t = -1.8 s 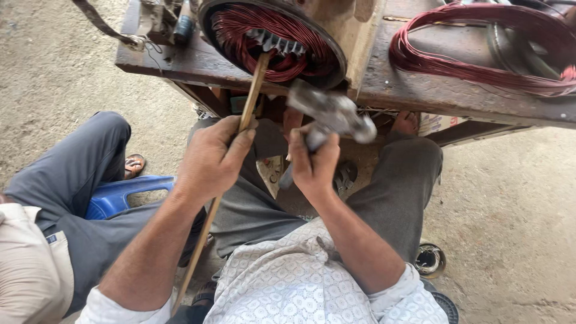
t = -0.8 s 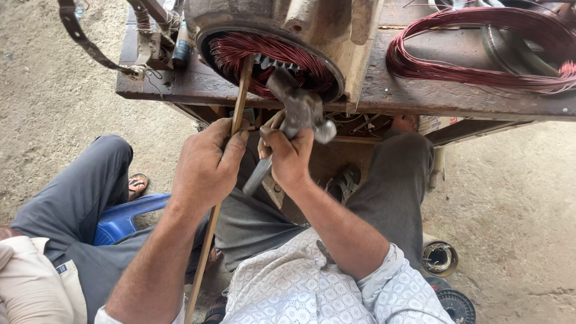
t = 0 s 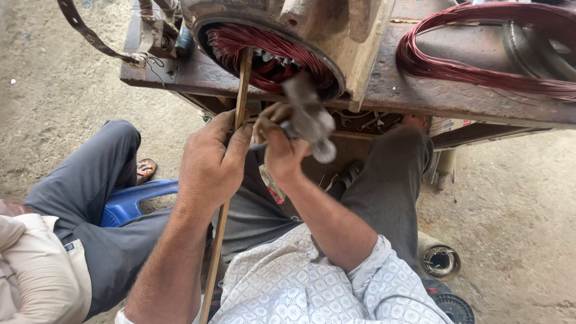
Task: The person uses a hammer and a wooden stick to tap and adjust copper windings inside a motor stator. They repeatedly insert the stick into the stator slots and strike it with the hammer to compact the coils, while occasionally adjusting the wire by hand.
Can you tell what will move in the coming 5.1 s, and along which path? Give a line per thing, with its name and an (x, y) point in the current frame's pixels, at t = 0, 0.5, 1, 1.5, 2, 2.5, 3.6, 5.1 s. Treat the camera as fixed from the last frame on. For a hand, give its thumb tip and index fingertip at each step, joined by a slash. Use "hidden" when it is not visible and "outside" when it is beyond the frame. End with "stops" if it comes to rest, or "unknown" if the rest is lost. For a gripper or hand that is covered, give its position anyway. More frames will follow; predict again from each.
steel ball-peen hammer: (295, 127) (289, 131) (283, 138) (281, 133) (306, 173) (311, 170) (306, 157) (402, 93)
long wooden stick: (228, 180) (220, 183) (221, 184) (210, 191) (223, 189) (226, 184) (223, 182) (228, 194)
motor stator with copper windings: (281, 38) (281, 38) (281, 38) (281, 38) (281, 38) (281, 38) (281, 38) (295, 43)
left hand: (243, 128)/(246, 112) (239, 130)/(240, 116) (244, 131)/(245, 117) (233, 134)/(239, 123) (238, 123)/(255, 135) (241, 109)/(253, 122) (247, 131)/(248, 133) (248, 175)/(246, 184)
right hand: (262, 121)/(269, 126) (264, 133)/(273, 138) (260, 139)/(265, 146) (264, 136)/(267, 141) (286, 186)/(291, 186) (314, 189)/(296, 180) (296, 174)/(290, 163) (351, 99)/(387, 95)

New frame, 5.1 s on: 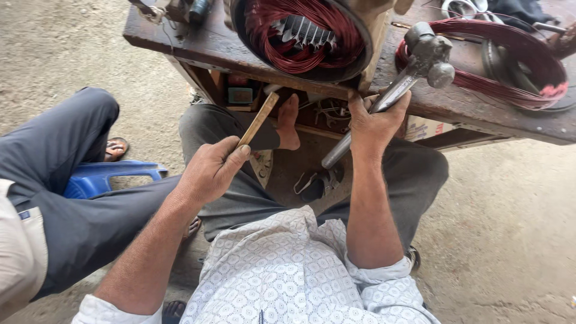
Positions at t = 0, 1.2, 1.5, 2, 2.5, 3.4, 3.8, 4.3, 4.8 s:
steel ball-peen hammer: (396, 90) (461, 136) (484, 110) (471, 113) (399, 118) (372, 164) (364, 139) (384, 129) (396, 102)
long wooden stick: (225, 164) (362, 167) (365, 160) (389, 176) (386, 176) (384, 150) (382, 144) (365, 140) (349, 135)
motor stator with copper windings: (308, 29) (344, 32) stops
left hand: (249, 147)/(243, 158) (366, 144)/(369, 150) (361, 129)/(369, 138) (387, 139)/(395, 149) (383, 141)/(393, 152) (380, 135)/(391, 137) (384, 143)/(391, 141) (369, 128)/(383, 135) (357, 104)/(372, 122)
right hand: (351, 90)/(382, 91) (438, 159)/(441, 149) (454, 134)/(434, 118) (453, 141)/(448, 129) (388, 133)/(409, 115) (362, 162)/(393, 136) (346, 145)/(381, 124) (367, 133)/(400, 111) (381, 110)/(390, 69)

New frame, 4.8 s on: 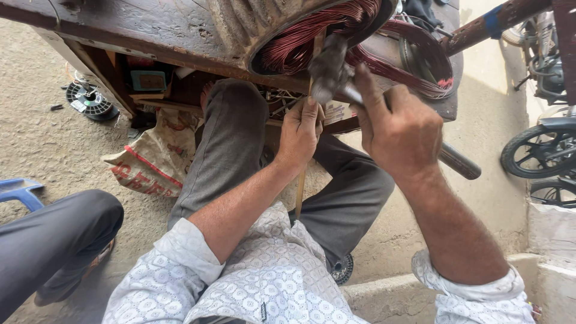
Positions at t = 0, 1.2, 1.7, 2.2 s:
steel ball-peen hammer: (364, 99) (373, 145) (367, 104) (373, 86)
long wooden stick: (308, 126) (327, 137) (330, 138) (335, 130)
left hand: (316, 97)/(327, 113) (329, 111)/(340, 121) (336, 104)/(343, 113) (335, 104)/(345, 120)
right hand: (349, 106)/(360, 69) (367, 139)/(389, 109) (354, 108)/(383, 78) (358, 110)/(385, 100)

